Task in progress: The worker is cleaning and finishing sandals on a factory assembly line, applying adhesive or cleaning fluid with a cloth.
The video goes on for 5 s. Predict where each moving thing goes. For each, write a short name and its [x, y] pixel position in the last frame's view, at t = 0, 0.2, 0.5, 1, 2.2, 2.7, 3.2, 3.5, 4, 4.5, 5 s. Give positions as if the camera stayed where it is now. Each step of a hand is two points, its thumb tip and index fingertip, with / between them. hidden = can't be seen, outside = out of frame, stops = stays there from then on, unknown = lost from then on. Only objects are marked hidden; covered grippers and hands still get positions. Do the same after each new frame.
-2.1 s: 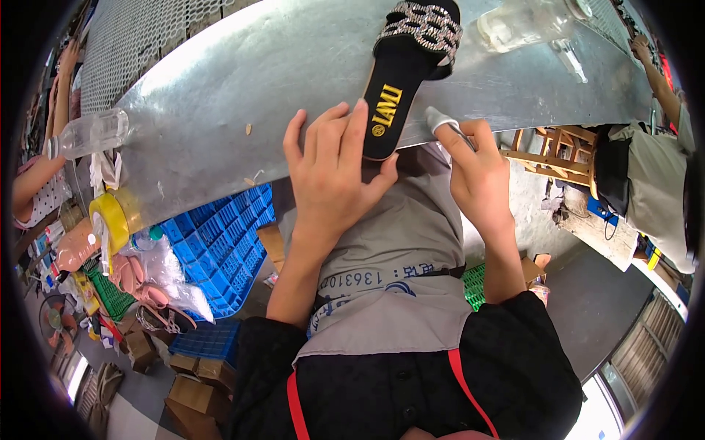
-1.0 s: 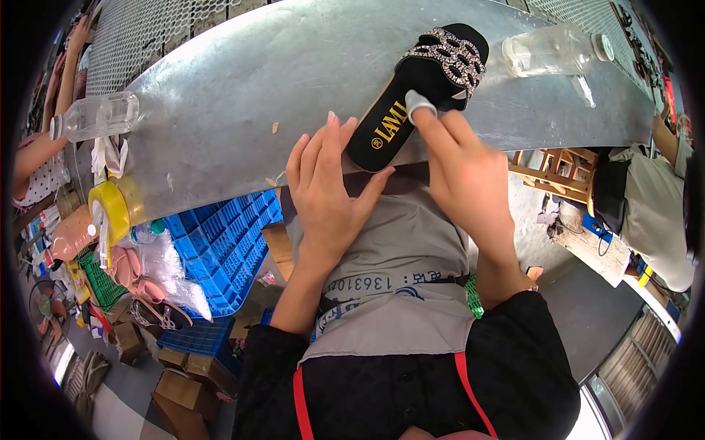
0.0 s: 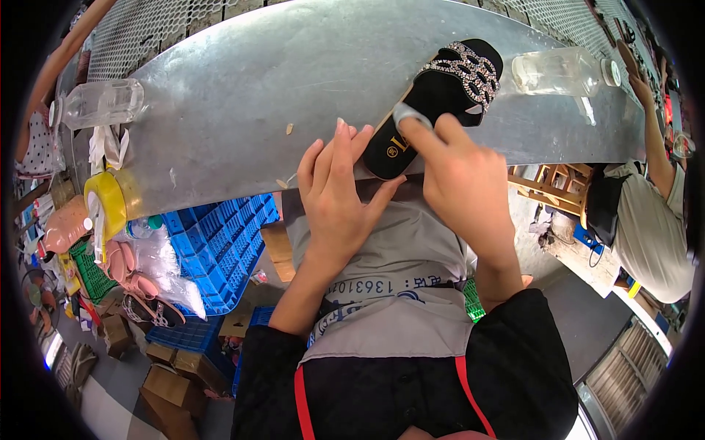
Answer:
black rhinestone slide sandal: [434, 101] [431, 102] [434, 101] [433, 102] hidden [429, 109] [367, 110] [367, 110] [376, 106] [364, 107] [372, 91]
small grey-white cloth: [408, 115] [374, 197] [383, 145] [378, 160] [400, 165] [387, 193] [391, 216] [456, 153] [455, 112] [490, 117] [501, 153]
right hand: [432, 157]/[413, 131] [400, 221]/[378, 201] [412, 189]/[391, 161] [409, 195]/[386, 173] [423, 198]/[403, 169] [415, 222]/[393, 196] [416, 240]/[395, 228] [461, 196]/[455, 158] [438, 134]/[452, 91] [464, 127]/[486, 94] [495, 156]/[499, 126]

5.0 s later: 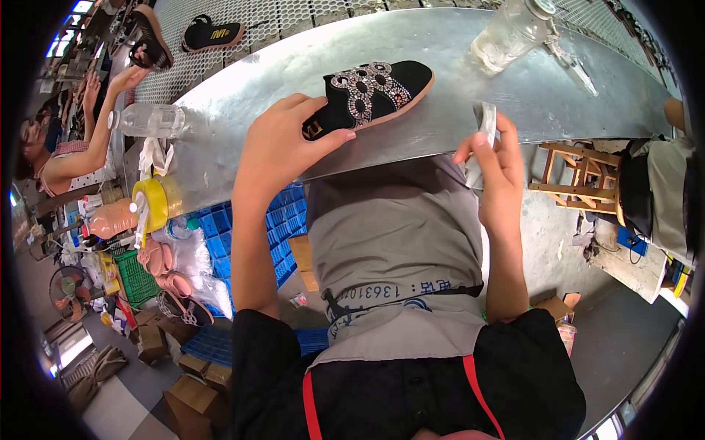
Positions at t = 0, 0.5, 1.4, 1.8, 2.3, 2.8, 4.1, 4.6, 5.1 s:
black rhinestone slide sandal: [355, 99] [353, 97] [351, 107] [355, 110] [360, 103] [348, 116] [367, 123] [376, 128] [383, 126]
small grey-white cloth: [484, 132] [579, 107] [558, 58] [563, 75] [557, 27] [435, 110] [420, 146] [416, 132] [423, 131]
clear bottle of cleaning fluid: [511, 33] [511, 33] [580, 16] [556, 26] [510, 35] [483, 61] stops
left hand: [344, 134]/[321, 105] [340, 128]/[320, 94] [346, 135]/[327, 98] [343, 142]/[324, 102] [381, 127]/[350, 81] [368, 132]/[355, 67] [385, 102]/[384, 68] [370, 93]/[381, 66] [376, 100]/[382, 76]
right hand: [475, 135]/[478, 108] [589, 92]/[592, 80] [568, 32]/[556, 18] [578, 39]/[565, 26] [528, 21]/[553, 9] [466, 141]/[448, 110] [444, 180]/[421, 153] [424, 157]/[409, 133] [424, 155]/[421, 149]

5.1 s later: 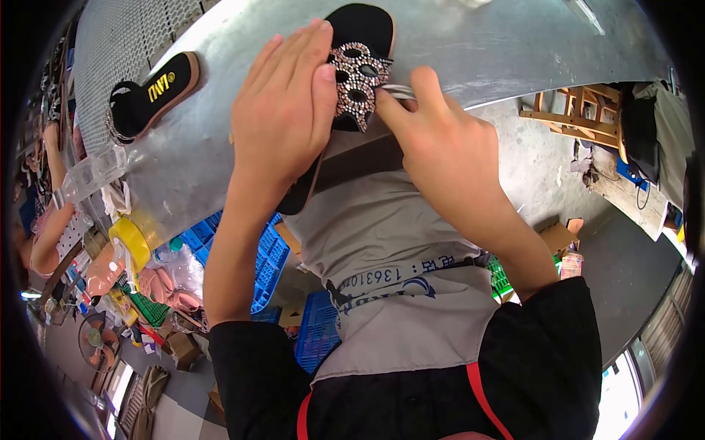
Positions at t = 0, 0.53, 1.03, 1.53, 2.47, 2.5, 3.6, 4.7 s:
black rhinestone slide sandal: [342, 99] [348, 97] [355, 97] [348, 89] [346, 90] [347, 90] [301, 103] [334, 121]
small grey-white cloth: [397, 91] [401, 84] [412, 86] [401, 76] hidden hidden [460, 174] [476, 167]
left hand: [324, 67]/[327, 32] [329, 62]/[337, 31] [329, 58]/[335, 34] [327, 60]/[321, 36] [321, 50]/[325, 32] [320, 51]/[323, 33] [307, 86]/[286, 28] [303, 160]/[360, 103]
right hand: [404, 122]/[398, 115] [401, 115]/[397, 109] [419, 116]/[408, 105] [418, 107]/[401, 92] [425, 97]/[389, 72] [429, 102]/[394, 77] [461, 179]/[447, 133] [488, 204]/[463, 158]

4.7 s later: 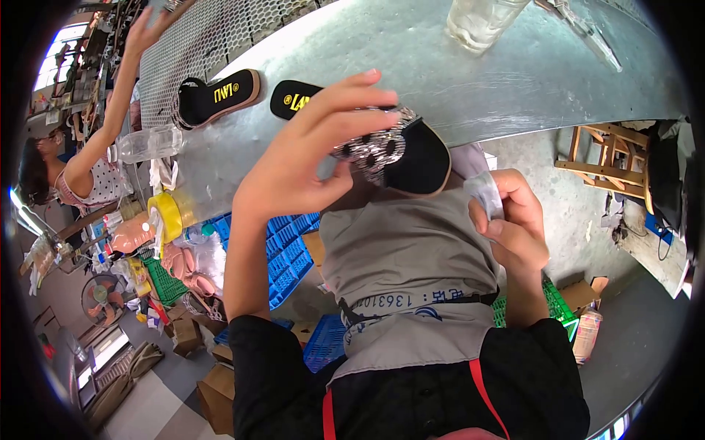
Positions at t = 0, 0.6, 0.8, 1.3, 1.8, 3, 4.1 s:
black rhinestone slide sandal: [366, 137] [359, 130] [357, 123] [312, 41] [310, 64] [362, 95] [414, 116]
small grey-white cloth: [484, 192] [483, 174] [490, 186] [483, 189] [472, 197] [474, 193] hidden
left hand: [337, 167]/[385, 123] [395, 182]/[352, 131] [402, 168]/[369, 107] [313, 145]/[258, 88] [304, 169]/[230, 121] [352, 158]/[380, 117] [440, 192]/[434, 172]
right hand: [493, 229]/[472, 183] [493, 186]/[483, 180] [495, 186]/[489, 189] [489, 190]/[484, 196] [479, 198]/[473, 204] [482, 190]/[474, 196] [466, 134]/[457, 137]

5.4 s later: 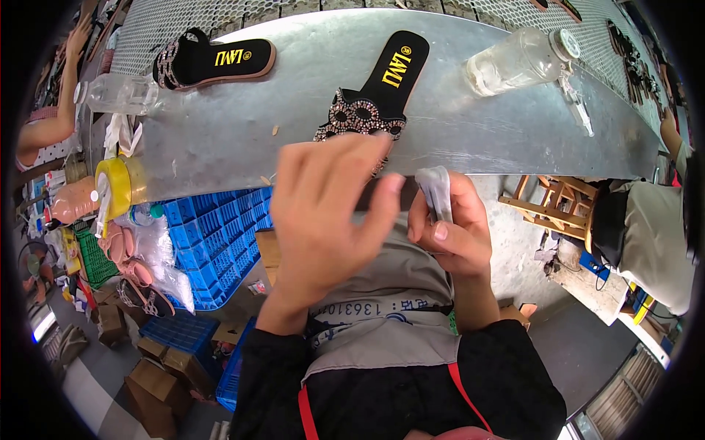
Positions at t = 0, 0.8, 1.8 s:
black rhinestone slide sandal: [374, 104] [385, 153] [379, 208]
small grey-white cloth: [435, 194] [497, 179] hidden
black rhinestone slide sandal: hidden [169, 18] [177, 45]
left hand: [385, 181]/[386, 145] [334, 198]/[358, 152] [239, 55]/[254, 21]
right hand: [437, 229]/[420, 167] [503, 168]/[499, 143] [369, 243]/[379, 195]

